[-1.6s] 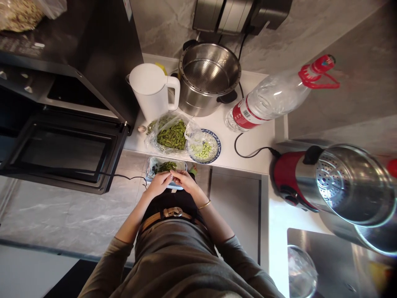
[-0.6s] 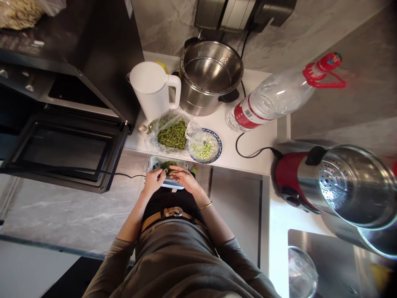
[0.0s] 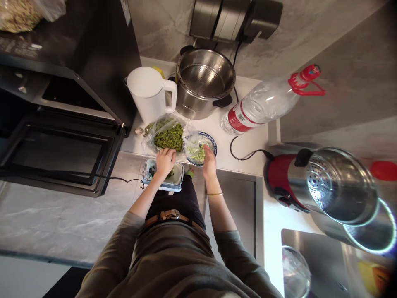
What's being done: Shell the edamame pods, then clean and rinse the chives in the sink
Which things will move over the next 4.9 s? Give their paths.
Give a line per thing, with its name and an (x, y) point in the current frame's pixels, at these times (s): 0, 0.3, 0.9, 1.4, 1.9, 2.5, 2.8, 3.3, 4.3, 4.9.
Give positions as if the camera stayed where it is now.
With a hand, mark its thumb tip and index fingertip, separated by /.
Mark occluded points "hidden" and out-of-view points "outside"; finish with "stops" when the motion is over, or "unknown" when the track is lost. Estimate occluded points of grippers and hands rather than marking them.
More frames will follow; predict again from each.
green edamame pod: hidden hidden (175, 158) (177, 166) (174, 167) (175, 171) stops
left hand: (174, 153)/(176, 152) (181, 145)/(182, 146) (175, 161)/(174, 160) (176, 170)/(175, 171) (174, 171)/(175, 176) (173, 175)/(175, 177) (174, 175)/(174, 179) (175, 176)/(171, 183) (170, 175)/(173, 174) (173, 176)/(175, 174)
right hand: (208, 150)/(206, 146) (206, 154)/(204, 150) (179, 158)/(177, 157) (179, 165)/(179, 165) (177, 167)/(174, 166) (177, 170)/(172, 172) (176, 170)/(173, 170) (174, 172)/(172, 172) (174, 173)/(171, 170) (176, 175)/(173, 171)

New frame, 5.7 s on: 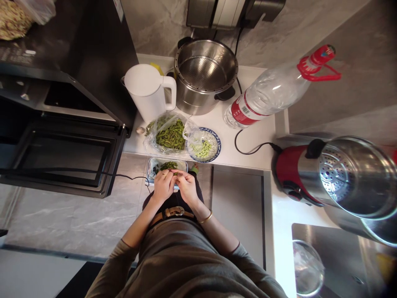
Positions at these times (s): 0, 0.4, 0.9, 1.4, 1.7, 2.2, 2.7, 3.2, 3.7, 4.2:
green edamame pod: (175, 174) (173, 174) (173, 169) (175, 166) (168, 173) hidden hidden hidden hidden hidden
green edamame pod: hidden hidden hidden hidden hidden hidden (168, 145) (171, 148) (174, 163) (174, 170)
left hand: (174, 176)/(174, 179) (173, 175)/(173, 181) (173, 171)/(172, 179) (175, 167)/(175, 171) (169, 173)/(167, 174) (165, 144)/(166, 143) (168, 146)/(168, 145) (172, 150)/(173, 146) (173, 165)/(173, 164) (174, 171)/(176, 175)
right hand: (175, 173)/(173, 172) (174, 174)/(172, 173) (175, 172)/(174, 169) (184, 162)/(182, 159) (180, 157)/(177, 154) (178, 148)/(175, 149) (175, 150)/(175, 148) (177, 144)/(178, 146) (176, 160)/(177, 162) (177, 167)/(174, 167)

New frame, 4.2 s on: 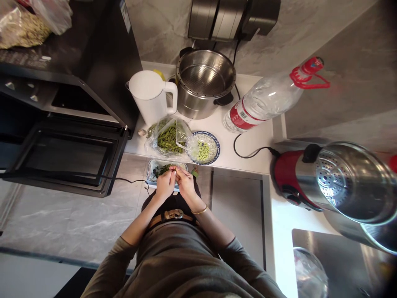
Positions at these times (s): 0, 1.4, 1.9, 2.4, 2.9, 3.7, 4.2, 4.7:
green edamame pod: (174, 171) (172, 171) (164, 165) hidden hidden hidden hidden hidden
green edamame pod: hidden hidden hidden hidden (175, 162) (176, 171) (177, 171) (173, 171)
left hand: (174, 172)/(175, 176) (170, 168)/(168, 179) (163, 164)/(166, 161) (171, 143)/(169, 143) (175, 163)/(174, 165) (174, 173)/(176, 175) (175, 173)/(174, 168) (174, 176)/(173, 178)

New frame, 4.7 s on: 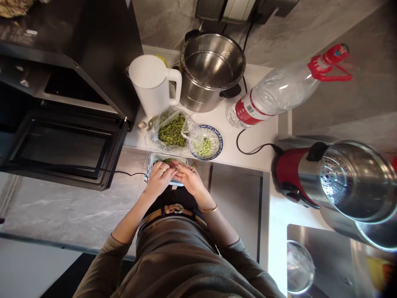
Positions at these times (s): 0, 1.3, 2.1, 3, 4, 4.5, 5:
left hand: (176, 171)/(174, 173) (171, 168)/(174, 164) (172, 168)/(174, 162) (166, 141)/(169, 142) (178, 164)/(176, 167) (181, 163)/(177, 173) (178, 170)/(182, 169)
right hand: (177, 167)/(174, 165) (177, 167)/(174, 157) (177, 168)/(178, 163) (182, 161)/(180, 158) (180, 159)/(177, 160) (185, 157)/(179, 159) (184, 163)/(182, 169)

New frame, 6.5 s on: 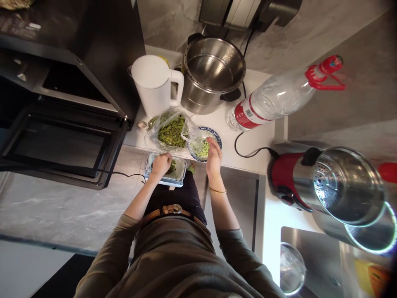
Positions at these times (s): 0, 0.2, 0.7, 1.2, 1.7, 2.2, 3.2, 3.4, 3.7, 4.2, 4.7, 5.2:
green edamame pod: hidden hidden (160, 130) (175, 151) (179, 156) (180, 159) (176, 162) (173, 160) (173, 160) (174, 160) (176, 162) (163, 159)
left hand: (170, 157)/(169, 157) (165, 135)/(167, 131) (161, 130)/(163, 127) (175, 154)/(174, 151) (177, 159)/(176, 159) (178, 158)/(180, 167) (173, 163)/(170, 171) (170, 161)/(168, 169) (170, 162)/(168, 169) (170, 160)/(169, 167) (174, 162)/(172, 165) (165, 160)/(164, 164)
right hand: (210, 145)/(209, 140) (197, 147)/(196, 144) (182, 152)/(180, 150) (181, 148)/(180, 148) (183, 153)/(180, 154) (184, 156)/(180, 159) (176, 157)/(174, 157) (176, 162)/(174, 156) (177, 160)/(177, 156) (175, 162)/(176, 158) (176, 162)/(177, 160) (183, 162)/(183, 157)

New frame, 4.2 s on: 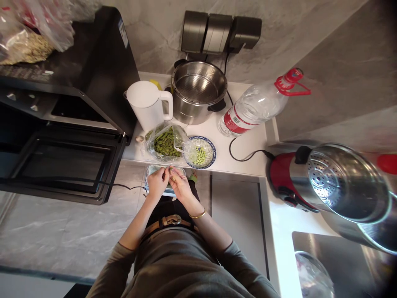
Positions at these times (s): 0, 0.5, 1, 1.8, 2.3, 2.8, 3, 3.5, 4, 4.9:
green edamame pod: (169, 170) (172, 172) (160, 171) hidden hidden hidden hidden hidden hidden hidden
green edamame pod: hidden hidden hidden hidden (172, 156) (172, 171) (172, 174) (166, 171) stops
left hand: (167, 170)/(166, 177) (171, 172)/(169, 175) (162, 171)/(161, 175) (165, 136)/(166, 135) (170, 160)/(172, 156) (171, 174)/(171, 176) (172, 177)/(171, 180) (164, 170)/(165, 179) (163, 172)/(164, 176) (161, 172)/(161, 176)
right hand: (171, 172)/(172, 167) (172, 171)/(173, 170) (178, 171)/(179, 167) (190, 156)/(189, 153) (174, 156)/(172, 154) (173, 166)/(172, 166) (173, 168)/(172, 169) (167, 169)/(166, 167) (165, 172)/(165, 170) (166, 172)/(165, 166)

